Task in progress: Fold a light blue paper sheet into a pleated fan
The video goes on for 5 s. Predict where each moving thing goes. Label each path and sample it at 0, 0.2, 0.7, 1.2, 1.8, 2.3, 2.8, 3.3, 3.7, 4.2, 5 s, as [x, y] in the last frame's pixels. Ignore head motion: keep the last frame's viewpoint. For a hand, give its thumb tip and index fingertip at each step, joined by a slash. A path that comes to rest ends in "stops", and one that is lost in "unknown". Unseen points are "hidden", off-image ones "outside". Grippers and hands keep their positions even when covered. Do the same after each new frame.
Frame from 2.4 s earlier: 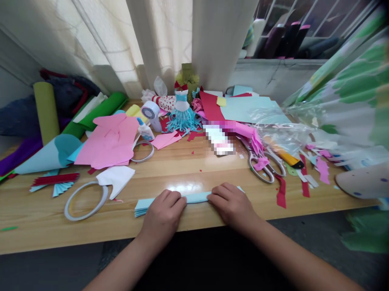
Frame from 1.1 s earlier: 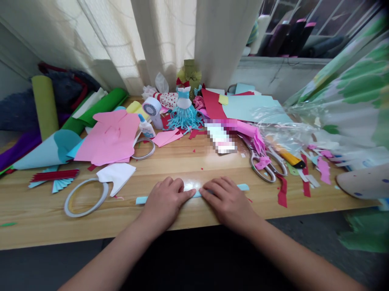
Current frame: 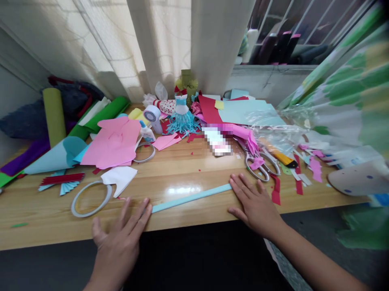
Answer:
light blue pleated paper strip: [191, 198] [190, 199] [184, 203] [211, 176] [213, 152] [215, 138] [205, 134] [218, 136] [220, 133] [209, 133] [207, 96]
left hand: [137, 227]/[156, 209] [133, 232]/[151, 207] [141, 229]/[150, 208] [180, 183]/[189, 180] [206, 162]/[202, 177] [196, 156]/[192, 171] [190, 150]/[187, 166] [195, 155]/[192, 168] [181, 144]/[179, 159] [174, 140]/[170, 156] [180, 141]/[183, 153]
right hand: [229, 205]/[229, 180] [231, 199]/[229, 180] [224, 197]/[212, 191] [253, 165]/[244, 150] [221, 127]/[213, 142] [251, 90]/[238, 111] [292, 82]/[266, 95] [219, 123]/[214, 135] [222, 124]/[216, 132] [242, 112]/[232, 123] [226, 119]/[216, 123]

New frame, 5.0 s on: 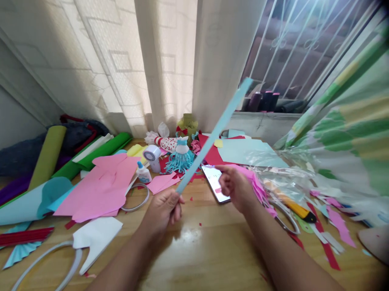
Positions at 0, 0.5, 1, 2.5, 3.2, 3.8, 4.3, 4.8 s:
light blue pleated paper strip: [210, 143] [214, 189] [214, 223] [194, 216] [193, 216] [203, 201] [200, 204] [195, 217]
left hand: [181, 191]/[183, 204] [202, 213]/[198, 232] [209, 248]/[204, 265] [198, 209]/[198, 217] [199, 211]/[191, 220] [195, 212]/[198, 218] [199, 212]/[191, 222] [200, 213]/[190, 221]
right hand: [231, 167]/[220, 168] [193, 201]/[194, 212] [251, 160]/[239, 178] [194, 207]/[193, 203] [191, 202]/[197, 209] [215, 186]/[213, 188] [201, 190]/[205, 199] [193, 201]/[201, 207]

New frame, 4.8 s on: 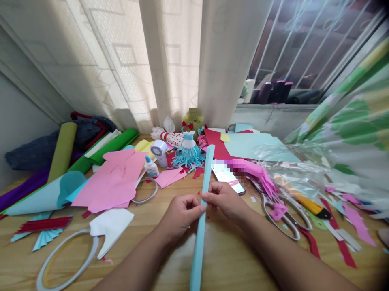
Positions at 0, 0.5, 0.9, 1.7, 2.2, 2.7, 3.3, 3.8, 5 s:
light blue pleated paper strip: [203, 210] [202, 211] [204, 213] [202, 211] [218, 195] [232, 181] [236, 196] [209, 227] [177, 192]
left hand: [209, 206]/[198, 214] [207, 204]/[198, 210] [212, 209]/[210, 217] [210, 205]/[207, 222] [212, 213]/[209, 227] [201, 205]/[199, 218] [186, 185]/[186, 191] [200, 204]/[191, 221] [184, 184]/[186, 198]
right hand: [201, 195]/[209, 201] [198, 198]/[208, 203] [205, 188]/[210, 192] [250, 155]/[235, 170] [230, 162]/[236, 181] [255, 152]/[255, 169] [228, 195]/[228, 190] [205, 223]/[201, 222] [274, 193]/[263, 186]

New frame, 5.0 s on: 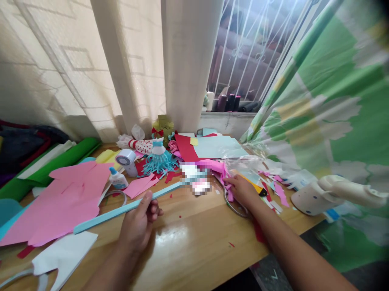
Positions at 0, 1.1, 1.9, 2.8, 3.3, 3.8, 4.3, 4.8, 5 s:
light blue pleated paper strip: [146, 200] [143, 199] [130, 204] [163, 218] [161, 230] [183, 251] [184, 249] [179, 241] [177, 241]
silver scissors: [234, 199] [243, 203] [213, 226] [207, 211] stops
thin white tape roll: [21, 281] [21, 281] [21, 281] [21, 281] [21, 281] [21, 281] outside outside [24, 285]
left hand: [153, 190]/[156, 203] [154, 192]/[154, 201] [141, 193]/[142, 201] [171, 217]/[172, 219] [173, 239]/[169, 212] [83, 285]/[70, 272] outside outside outside
right hand: [231, 184]/[224, 180] [249, 210]/[248, 201] [222, 247]/[213, 222] [212, 217]/[205, 202] [199, 215]/[195, 220] [199, 252]/[201, 258] [197, 246]/[193, 249] [199, 251]/[192, 241] [196, 249]/[188, 238]

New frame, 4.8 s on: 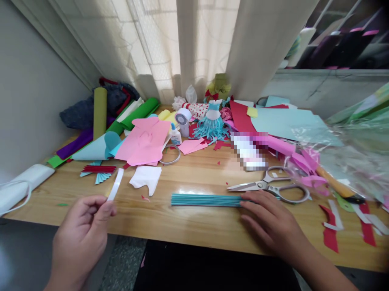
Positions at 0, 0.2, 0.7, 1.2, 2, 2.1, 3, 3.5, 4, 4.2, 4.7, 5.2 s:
light blue pleated paper strip: [225, 200] [225, 200] [225, 201] [231, 217] [229, 229] stops
thin white tape roll: [114, 188] [136, 181] [176, 175] [174, 180] stops
white double-sided tape roll: [170, 155] [170, 155] [170, 155] [171, 154] [183, 168] [205, 193] [229, 222] [238, 235] [240, 237] [240, 239] [241, 239] [242, 242]
left hand: [108, 202]/[106, 203] [131, 192]/[131, 186] [176, 183]/[180, 181] [168, 168]/[173, 162] [182, 180]/[178, 180] [198, 205]/[197, 208] [220, 238]/[225, 213] [227, 245]/[220, 225] [230, 247]/[224, 232] [231, 250]/[227, 241] [230, 247]/[225, 248] [228, 247]/[224, 238]
right hand: [247, 217]/[241, 206] [245, 214]/[239, 203] [235, 206]/[229, 201] [242, 224]/[234, 224] [243, 234]/[232, 232] [241, 235]/[233, 233] [235, 208]/[226, 207] [233, 214]/[228, 212] [238, 219]/[233, 216] [237, 224]/[231, 221] stops

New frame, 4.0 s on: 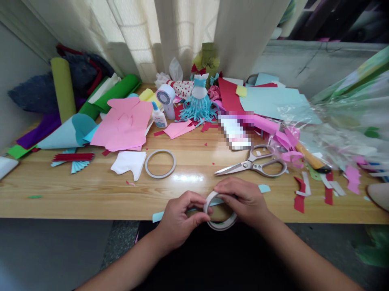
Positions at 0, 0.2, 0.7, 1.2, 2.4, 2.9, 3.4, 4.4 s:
light blue pleated paper strip: [215, 201] [215, 201] [215, 201] [215, 201] [205, 207] [203, 188] [204, 187] [215, 197]
white double-sided tape roll: [221, 209] [221, 211] [221, 212] [223, 214] [222, 231] [215, 225] hidden hidden
left hand: [212, 219]/[207, 207] [213, 221]/[209, 214] [212, 219]/[208, 220] [210, 219]/[207, 212] [159, 213]/[161, 213] [170, 155]/[182, 155] [177, 121]/[197, 137] [197, 138]/[208, 130]
right hand: [221, 194]/[215, 192] [220, 199]/[213, 197] [220, 200]/[214, 197] [222, 198]/[216, 197] [210, 202]/[212, 208] [211, 194]/[214, 203] [206, 129]/[214, 149] [196, 122]/[207, 148]

